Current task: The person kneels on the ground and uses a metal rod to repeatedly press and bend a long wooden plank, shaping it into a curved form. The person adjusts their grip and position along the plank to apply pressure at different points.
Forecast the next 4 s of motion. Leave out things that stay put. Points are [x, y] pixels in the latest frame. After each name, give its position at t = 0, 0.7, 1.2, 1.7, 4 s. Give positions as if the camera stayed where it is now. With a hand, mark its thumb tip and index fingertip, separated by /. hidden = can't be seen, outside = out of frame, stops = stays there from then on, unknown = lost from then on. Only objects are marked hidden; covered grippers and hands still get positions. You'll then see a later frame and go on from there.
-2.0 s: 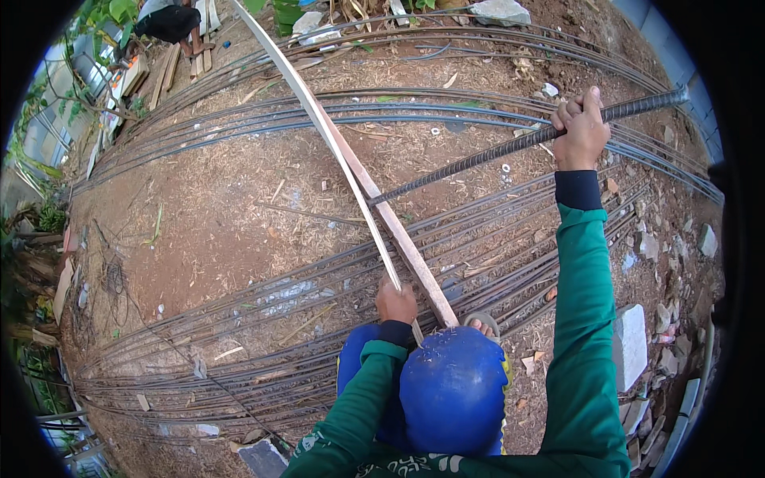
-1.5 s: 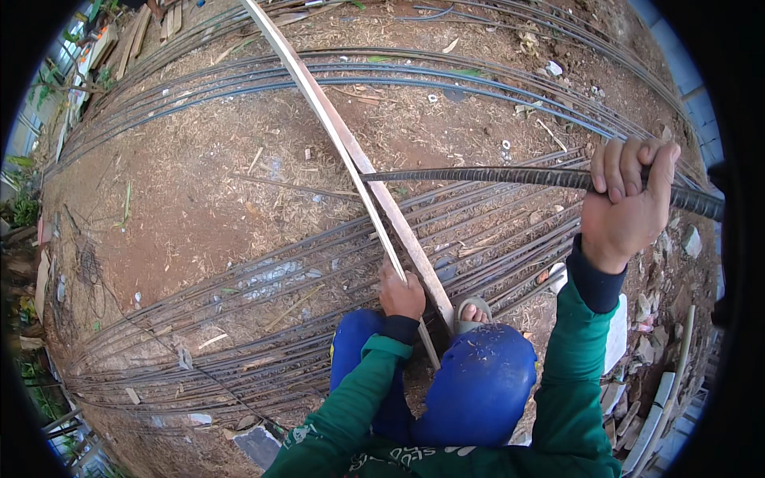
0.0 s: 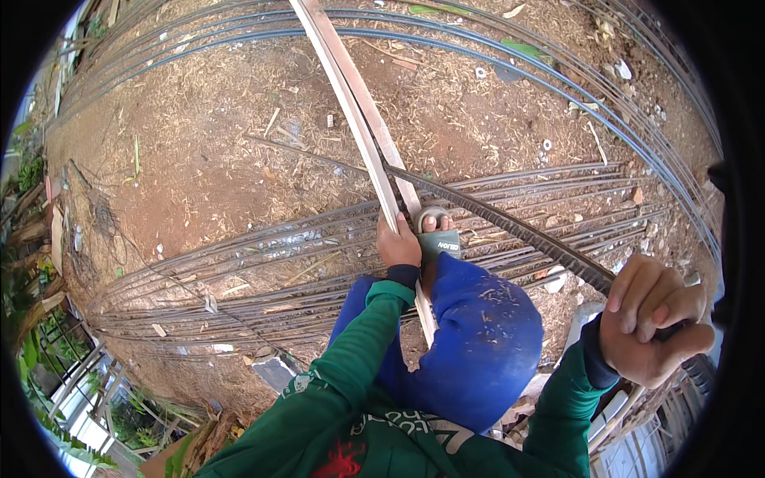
ribbed steel crowbar: [550, 247] [547, 157] [537, 344] hidden [488, 439]
long wooden plank with edge strip: [349, 90] [341, 64] [325, 50] [333, 61] [324, 48]

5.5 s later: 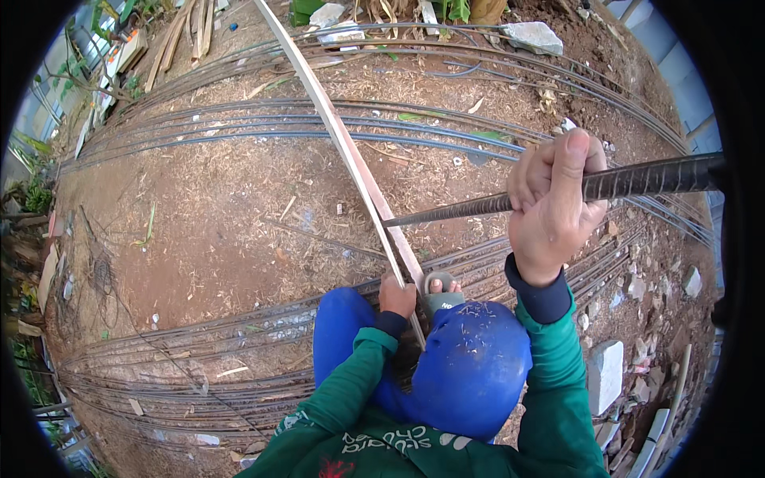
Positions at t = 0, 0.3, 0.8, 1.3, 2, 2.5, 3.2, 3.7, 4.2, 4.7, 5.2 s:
ribbed steel crowbar: [550, 194] [535, 173] [531, 167] [523, 164] [527, 174] [536, 198] [526, 188] [524, 164] [543, 228] [612, 302] [628, 338]
long wooden plank with edge strip: [341, 141] [347, 140] [350, 142] [351, 142] [348, 150] [345, 142] [346, 144] [347, 145] [340, 130] [329, 121] [326, 118]
left hand: [408, 287]/[398, 276] [406, 285]/[397, 278] [410, 282]/[395, 258] [422, 322]/[412, 325] [416, 323]/[406, 324] [426, 316]/[414, 319] [426, 316]/[415, 319] [413, 323]/[408, 323] [428, 316]/[417, 317] [425, 307]/[418, 305] [421, 305]/[418, 303]
right hand: [597, 132]/[559, 150] [595, 115]/[576, 132] [597, 115]/[564, 134] [604, 102]/[590, 115] [612, 116]/[599, 132] [639, 166]/[619, 176] [571, 143]/[543, 173] [596, 110]/[584, 126] [622, 212]/[599, 218] [711, 300]/[681, 300] unknown

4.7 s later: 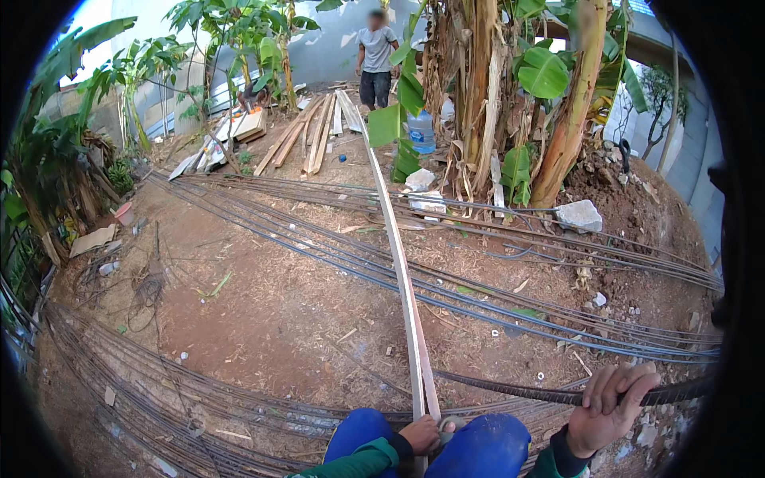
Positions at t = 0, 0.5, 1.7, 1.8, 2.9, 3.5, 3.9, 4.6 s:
ribbed steel crowbar: [568, 397] [572, 407] [528, 325] [533, 323] [481, 247] [473, 245] [475, 256] [476, 257]
left hand: [435, 444]/[430, 441] [432, 442]/[430, 439] [429, 384]/[414, 371] [424, 388]/[411, 378] [422, 400]/[412, 394] [417, 354]/[408, 355] [417, 355]/[413, 359] [424, 360]/[408, 349]
right hand: [657, 375]/[626, 385] [659, 390]/[624, 398] [526, 305]/[510, 322] [533, 302]/[517, 320] [541, 161]/[519, 185] [518, 198]/[499, 219] [529, 208]/[517, 226] [533, 210]/[519, 226]

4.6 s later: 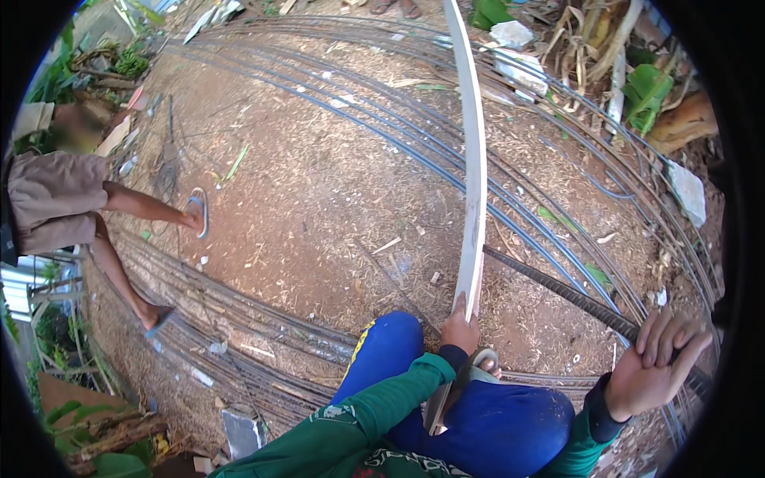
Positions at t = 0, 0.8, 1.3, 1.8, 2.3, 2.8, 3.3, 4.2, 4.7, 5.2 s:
ribbed steel crowbar: [604, 314] [561, 408] [590, 412] [619, 414] [631, 318] [612, 381] [618, 362] [627, 325] [612, 326] [635, 383]
long wooden plank with edge strip: [475, 179] [470, 182] [473, 191] [473, 186] [475, 180] [476, 181] [475, 179] [474, 173] [475, 178] [476, 163]
left hand: [473, 316]/[458, 292] [463, 311]/[459, 300] [461, 307]/[457, 297] [457, 309]/[454, 299] [454, 310]/[448, 303] [458, 307]/[448, 290] [459, 307]/[449, 308] [457, 305]/[448, 306] [455, 304]/[447, 307] [453, 303]/[445, 300]
right hand: [702, 339]/[676, 349] outside/[590, 460] unknown

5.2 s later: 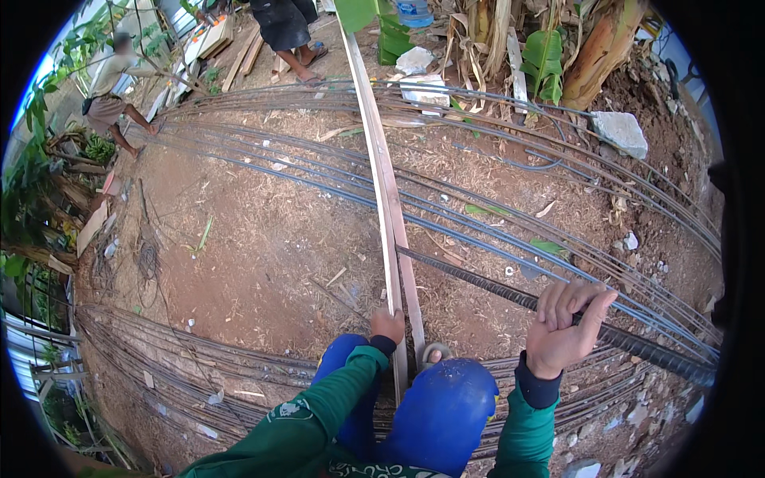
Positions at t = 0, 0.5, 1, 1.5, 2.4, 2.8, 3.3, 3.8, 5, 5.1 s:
ribbed steel crowbar: [556, 311] [532, 346] [521, 302] [520, 308] [371, 317] [148, 234] [238, 345] [312, 388] [278, 366] [273, 366]
long wooden plank with edge strip: [385, 185] [341, 188] [341, 188] [341, 188] [341, 188] [341, 188] [341, 188] [341, 188] [361, 281] [361, 279]
left hand: [399, 310]/[393, 309] [363, 390]/[356, 382] outside outside [254, 435]/[258, 420] [82, 257]/[123, 236] [221, 282]/[238, 304] [318, 365]/[326, 379] [372, 361]/[394, 354] [372, 361]/[392, 355]
right hand: [618, 297]/[578, 309] [580, 314]/[542, 341] [555, 266]/[529, 301] [527, 270]/[514, 301] [342, 276]/[346, 313] [182, 276]/[198, 296] [271, 451]/outside [271, 459]/[277, 468] [225, 410]/[231, 412] [222, 407]/[229, 410]

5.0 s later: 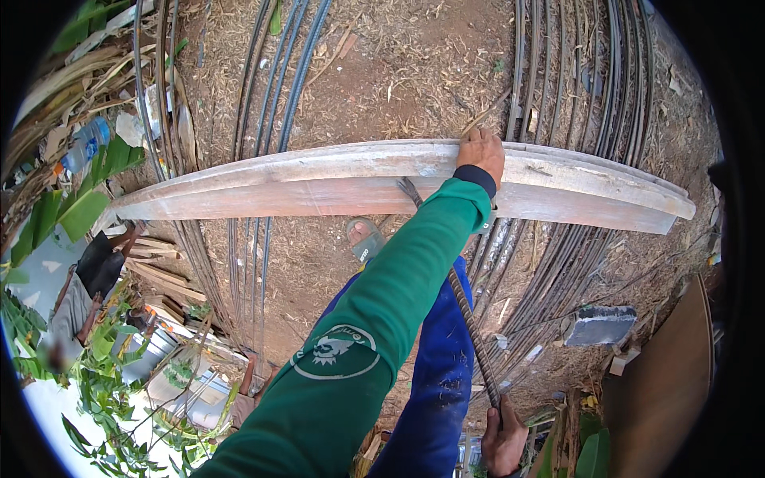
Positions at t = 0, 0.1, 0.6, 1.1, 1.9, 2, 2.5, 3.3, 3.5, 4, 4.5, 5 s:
ribbed steel crowbar: [469, 320] [468, 323] [479, 284] [529, 268] [486, 321] [486, 322] [495, 307] [534, 245] [533, 245] [517, 297] [480, 316] [511, 263]
long wooden plank with edge strip: [377, 177] [374, 176] [374, 177] [371, 177] [367, 181] [367, 180] [369, 178] [360, 179] stops
left hand: [490, 175]/[486, 142] [490, 176]/[487, 145] [494, 178]/[488, 143] [496, 181]/[490, 146] [497, 184]/[493, 148] [498, 185]/[493, 149] [498, 178]/[494, 146] [513, 185]/[485, 151] [513, 182]/[482, 155] stops
right hand: [494, 411]/[501, 398] [492, 407]/[500, 395] [507, 340]/[511, 331] [554, 293]/[559, 287] [511, 376]/[521, 367] [510, 378]/[520, 369] [523, 363]/[533, 353] [566, 269]/[572, 263] [565, 269]/[570, 265] [551, 352]/[561, 342] [507, 372]/[516, 368] [545, 293]/[551, 287]

